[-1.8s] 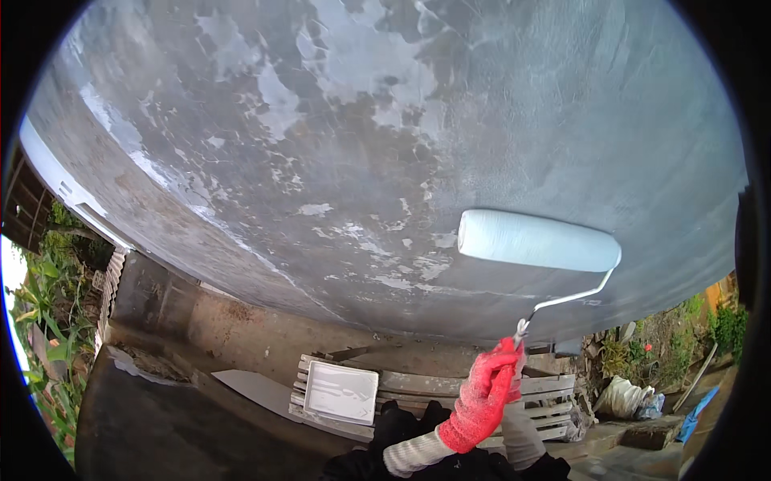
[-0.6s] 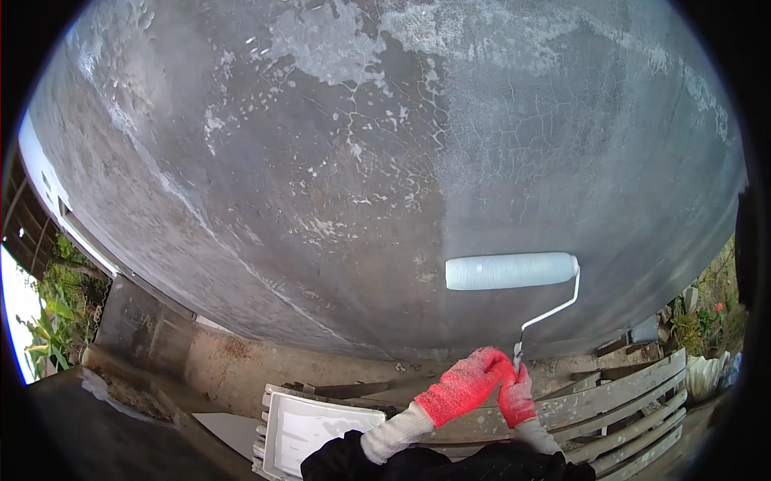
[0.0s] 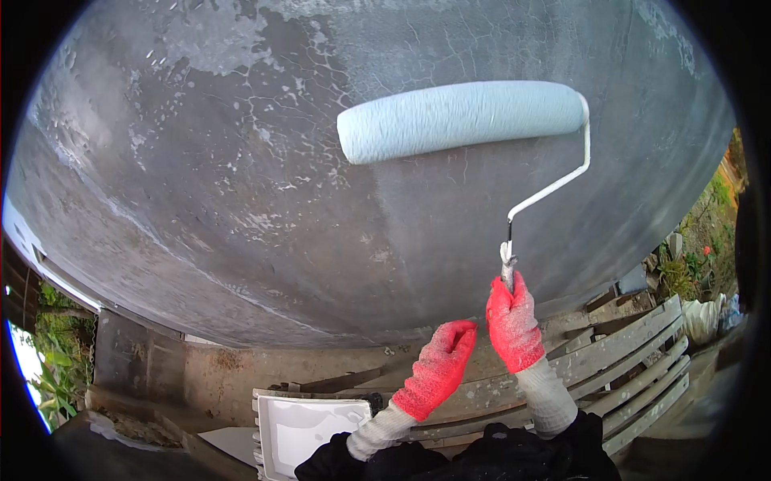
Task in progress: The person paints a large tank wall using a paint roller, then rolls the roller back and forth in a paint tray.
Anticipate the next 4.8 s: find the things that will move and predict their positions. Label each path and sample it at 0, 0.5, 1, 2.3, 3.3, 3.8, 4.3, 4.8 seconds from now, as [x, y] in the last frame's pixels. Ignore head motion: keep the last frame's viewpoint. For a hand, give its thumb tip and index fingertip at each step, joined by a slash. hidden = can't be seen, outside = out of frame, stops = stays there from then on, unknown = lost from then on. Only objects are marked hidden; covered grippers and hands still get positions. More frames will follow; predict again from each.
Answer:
paint roller with pale blue sleeve: [463, 118] [464, 294] [465, 282] [466, 323] [471, 285] [471, 160] hidden hidden
left hand: [468, 335]/[469, 327] [481, 365]/[482, 360] [473, 362]/[475, 354] [434, 378]/[436, 377] [469, 364]/[464, 359] [526, 268]/[522, 272] unknown
right hand: [495, 283]/[495, 292] [481, 368]/[478, 379] [483, 375]/[484, 382] [453, 356]/[459, 354] [486, 375]/[483, 372] [518, 331]/[517, 301] outside unknown

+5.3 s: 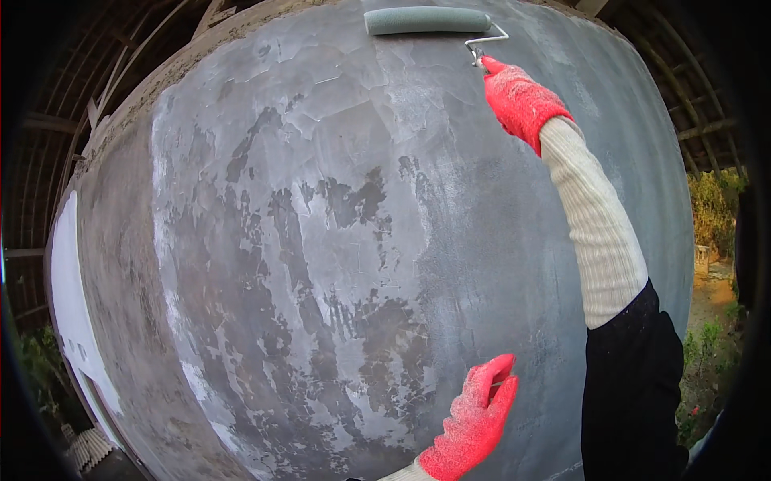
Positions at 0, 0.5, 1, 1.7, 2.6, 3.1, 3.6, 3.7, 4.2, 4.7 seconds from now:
paint roller with pale blue sleeve: [428, 20] outside [336, 29] [417, 357] outside outside outside outside outside outside
left hand: [507, 380]/[501, 357] [475, 408]/[468, 391] [446, 437]/[444, 422] outside/[417, 480] outside outside unknown
right hand: [490, 81]/[493, 77] [439, 46]/[453, 55] [384, 108]/[376, 98] outside/[450, 470] outside outside outside outside outside outside

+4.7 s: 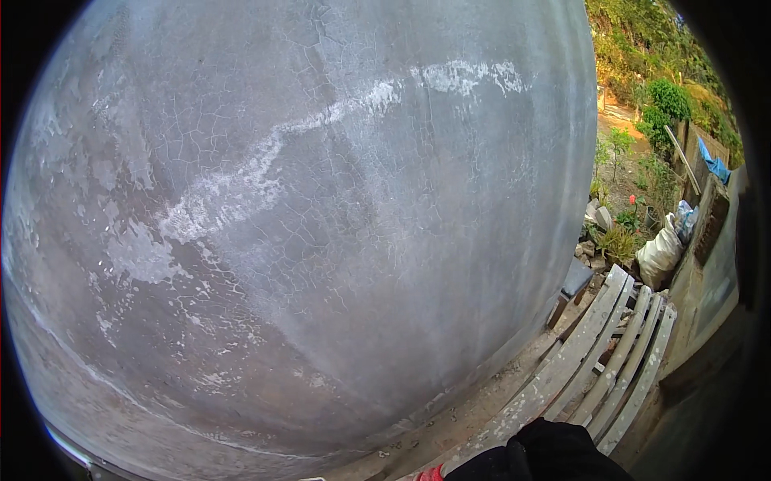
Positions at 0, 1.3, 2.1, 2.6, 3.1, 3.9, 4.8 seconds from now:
paint roller with pale blue sleeve: [313, 479] outside outside outside outside outside [313, 480]
left hand: [337, 453]/[345, 452] outside outside outside outside outside outside
right hand: outside/[415, 476] outside outside outside outside outside outside

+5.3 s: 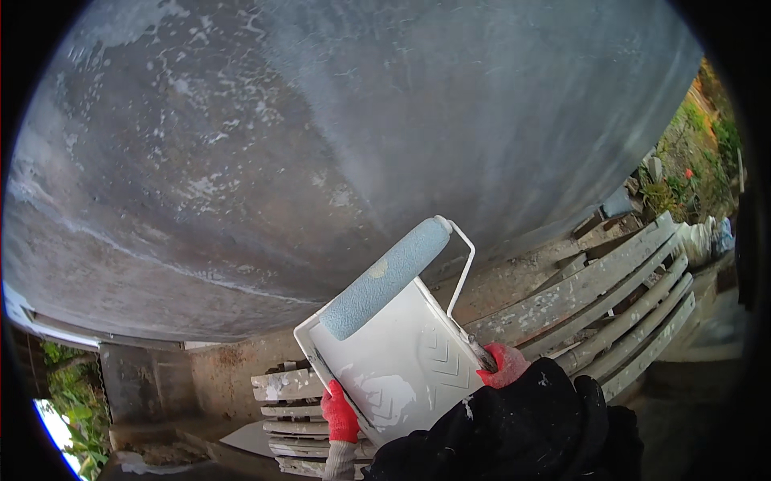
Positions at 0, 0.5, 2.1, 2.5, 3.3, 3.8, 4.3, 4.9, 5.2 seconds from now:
paint roller with pale blue sleeve: [385, 277] [528, 237] [679, 323] [678, 326] [685, 332] [651, 334] [631, 336] [636, 322] [640, 316]
white paint tray: [393, 358] [498, 313] [644, 317] [643, 314] stops
left hand: [332, 381]/[337, 379] [415, 305]/[414, 306] [638, 272]/[624, 269] [640, 269]/[626, 267] [633, 268]/[620, 266] [622, 267]/[610, 272] [618, 258]/[609, 274] [625, 272]/[611, 276] unknown
right hand: [478, 373]/[482, 352] [549, 369]/[558, 356] [626, 390]/[630, 393] [622, 386]/[626, 390] [623, 389]/[629, 390] [592, 417]/[587, 423] [583, 410]/[594, 404] [589, 387]/[604, 382] [595, 378]/[610, 373]

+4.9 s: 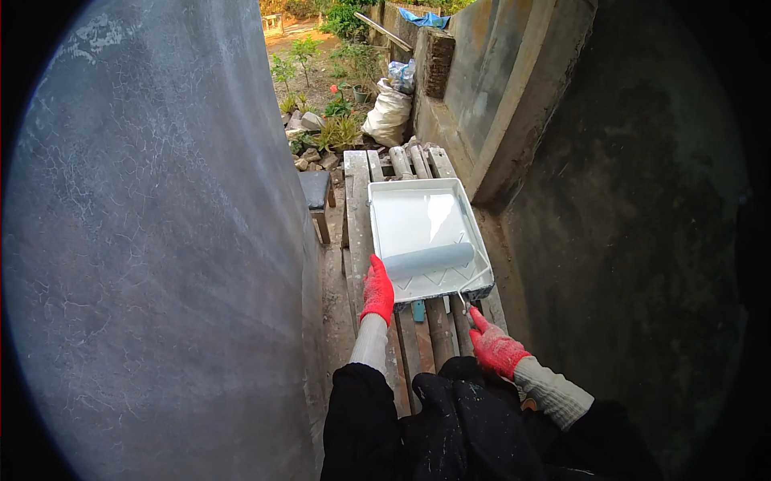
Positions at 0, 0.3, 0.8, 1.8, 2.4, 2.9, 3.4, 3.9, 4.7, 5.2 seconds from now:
paint roller with pale blue sleeve: [429, 261] [426, 249] [417, 218] [429, 183] [459, 176] [460, 170] [432, 175] [416, 194] stops
right hand: [473, 335]/[475, 311] [467, 319]/[469, 297] [456, 288]/[456, 267] [468, 253]/[473, 243] [496, 246]/[502, 234] [493, 242]/[499, 231] [466, 247]/[471, 236] [452, 261]/[454, 252] [444, 263]/[442, 269] [433, 269]/[437, 272]

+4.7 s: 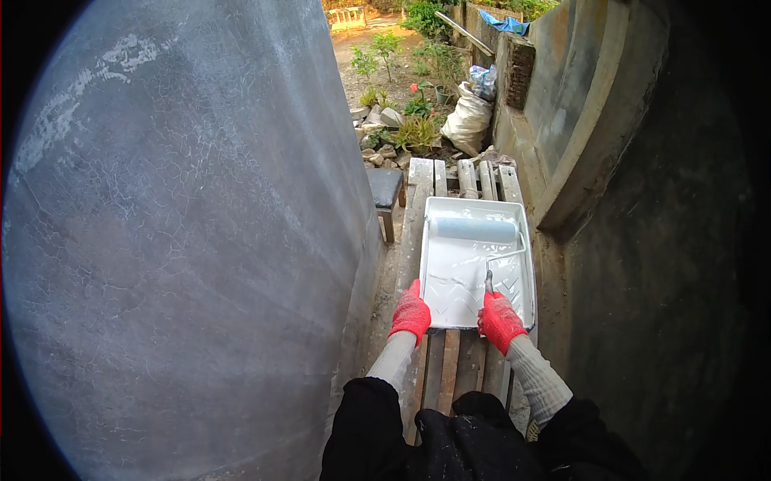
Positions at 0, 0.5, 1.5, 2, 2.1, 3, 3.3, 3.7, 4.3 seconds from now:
right hand: [487, 294]/[484, 299] [478, 295]/[483, 298] [481, 277]/[482, 286] [487, 290]/[487, 299] [488, 290]/[487, 299] [483, 315]/[482, 323] unknown

